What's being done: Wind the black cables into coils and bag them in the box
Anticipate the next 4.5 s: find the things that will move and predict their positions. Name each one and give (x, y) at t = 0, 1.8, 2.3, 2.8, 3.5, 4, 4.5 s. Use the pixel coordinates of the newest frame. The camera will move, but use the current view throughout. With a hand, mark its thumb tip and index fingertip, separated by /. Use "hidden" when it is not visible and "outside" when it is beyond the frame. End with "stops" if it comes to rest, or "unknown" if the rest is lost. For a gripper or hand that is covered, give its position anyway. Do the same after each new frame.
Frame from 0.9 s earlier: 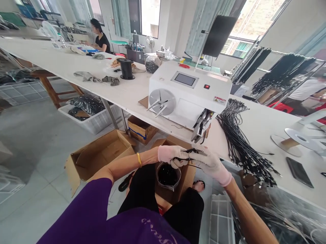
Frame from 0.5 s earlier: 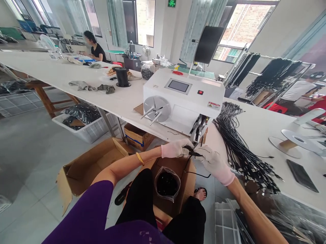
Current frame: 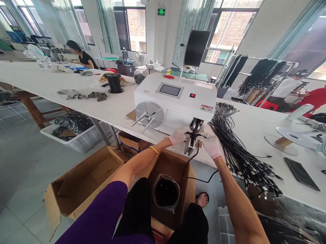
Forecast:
black cable: (194, 135) (169, 203) hidden hidden hidden hidden hidden
black cable: hidden hidden (222, 149) (202, 176) (147, 187) (148, 193) (157, 186)
left hand: (190, 136)/(192, 135) (183, 202)/(184, 206) (195, 193)/(196, 196) (197, 203)/(193, 205) (136, 195)/(147, 201) (140, 192)/(156, 188) (154, 184)/(164, 191)
right hand: (199, 137)/(197, 136) (211, 191)/(208, 190) (231, 163)/(232, 166) (193, 202)/(190, 206) (152, 182)/(152, 183) (154, 184)/(154, 189) (167, 177)/(168, 179)

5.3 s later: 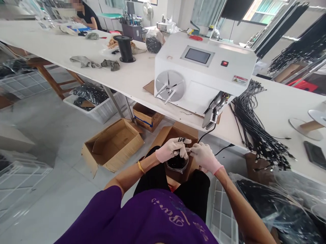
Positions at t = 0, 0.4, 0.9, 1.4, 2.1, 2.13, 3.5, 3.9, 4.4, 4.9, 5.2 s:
black cable: (181, 142) (185, 152) (193, 160) (192, 162) (187, 168) (187, 167) (218, 116) (219, 110) (217, 110) (213, 129) (197, 148)
left hand: (186, 143)/(191, 142) (188, 153)/(192, 157) (198, 161)/(195, 169) (195, 161)/(190, 165) (186, 160)/(184, 168) (186, 160)/(183, 169) (216, 117)/(217, 115) (210, 111)/(215, 112) (209, 111)/(215, 110) (209, 135)/(213, 128) (200, 143)/(203, 154)
right hand: (190, 153)/(190, 157) (192, 154)/(186, 148) (196, 162)/(191, 153) (194, 164)/(196, 166) (192, 159)/(194, 163) (192, 159)/(194, 163) (226, 118)/(221, 118) (223, 112)/(220, 111) (222, 111)/(220, 110) (222, 127)/(219, 123) (206, 146)/(198, 137)

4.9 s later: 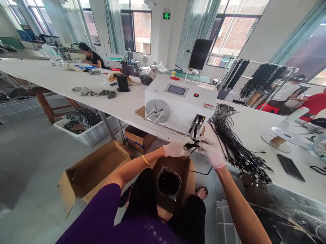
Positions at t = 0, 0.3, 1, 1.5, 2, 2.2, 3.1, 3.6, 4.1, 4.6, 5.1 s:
black cable: (193, 145) (181, 164) (204, 218) (177, 222) (176, 187) hidden hidden hidden hidden hidden hidden
black cable: hidden hidden hidden hidden hidden (221, 140) (184, 164) (158, 173) (163, 169) (170, 170) (178, 172)
left hand: (190, 150)/(193, 144) (183, 159)/(187, 170) (204, 236)/(205, 226) (177, 232)/(180, 226) (182, 180)/(181, 185) (182, 182)/(183, 185) (175, 166)/(181, 164) (155, 164)/(164, 163) (162, 173)/(168, 168) (174, 173)/(174, 173) (178, 164)/(176, 171)
right hand: (199, 143)/(198, 139) (189, 161)/(182, 154) (196, 223)/(203, 213) (175, 225)/(177, 213) (214, 171)/(211, 169) (226, 155)/(226, 156) (187, 169)/(183, 169) (165, 183)/(166, 188) (169, 178)/(168, 181) (175, 172)/(176, 175) (177, 165)/(180, 172)

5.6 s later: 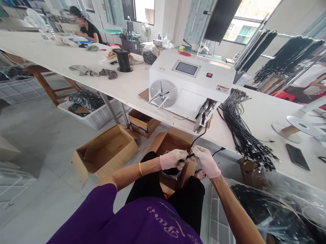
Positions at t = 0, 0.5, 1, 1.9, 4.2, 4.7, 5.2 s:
black cable: (189, 156) (197, 139) (206, 114) (206, 113) hidden hidden hidden
black cable: hidden hidden hidden hidden (222, 142) (191, 156) (169, 159)
left hand: (190, 153)/(188, 159) (198, 135)/(195, 136) (206, 112)/(205, 113) (203, 113)/(204, 114) (214, 145)/(215, 148) (183, 143)/(187, 136) (173, 154)/(180, 155)
right hand: (191, 146)/(191, 152) (201, 141)/(195, 141) (209, 116)/(208, 117) (210, 113)/(210, 115) (223, 135)/(224, 139) (194, 161)/(190, 164) (176, 177)/(178, 181)

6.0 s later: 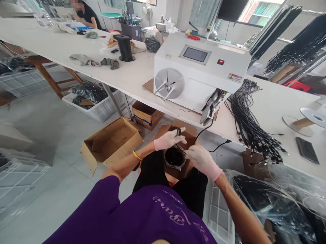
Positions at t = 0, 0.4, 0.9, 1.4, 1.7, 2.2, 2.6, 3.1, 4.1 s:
black cable: (178, 137) (194, 147) (198, 142) (199, 143) (201, 140) (199, 143) (198, 145) (205, 135) (214, 106)
left hand: (183, 140)/(186, 136) (195, 145)/(191, 152) (198, 139)/(194, 142) (202, 139)/(198, 142) (198, 138)/(198, 140) (196, 140)/(193, 143) (200, 140)/(200, 147) (205, 142)/(202, 139) unknown
right hand: (186, 156)/(184, 156) (191, 148)/(189, 144) (198, 145)/(200, 148) (201, 144)/(206, 148) (206, 140)/(210, 145) (201, 142)/(206, 147) (202, 139)/(200, 142) (214, 138)/(204, 138) (216, 107)/(217, 108)

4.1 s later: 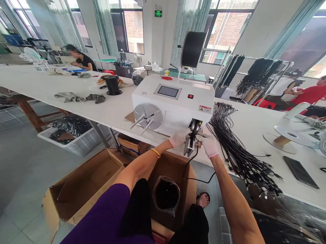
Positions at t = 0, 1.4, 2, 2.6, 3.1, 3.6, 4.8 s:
black cable: (194, 134) (173, 197) (169, 198) hidden hidden hidden hidden
black cable: hidden hidden hidden (204, 162) (170, 203) (150, 192) (168, 189)
right hand: (195, 135)/(197, 136) (179, 185)/(176, 178) (211, 186)/(208, 184) (205, 180)/(204, 184) (185, 197)/(179, 198) (159, 205)/(162, 211) (173, 186)/(168, 176)

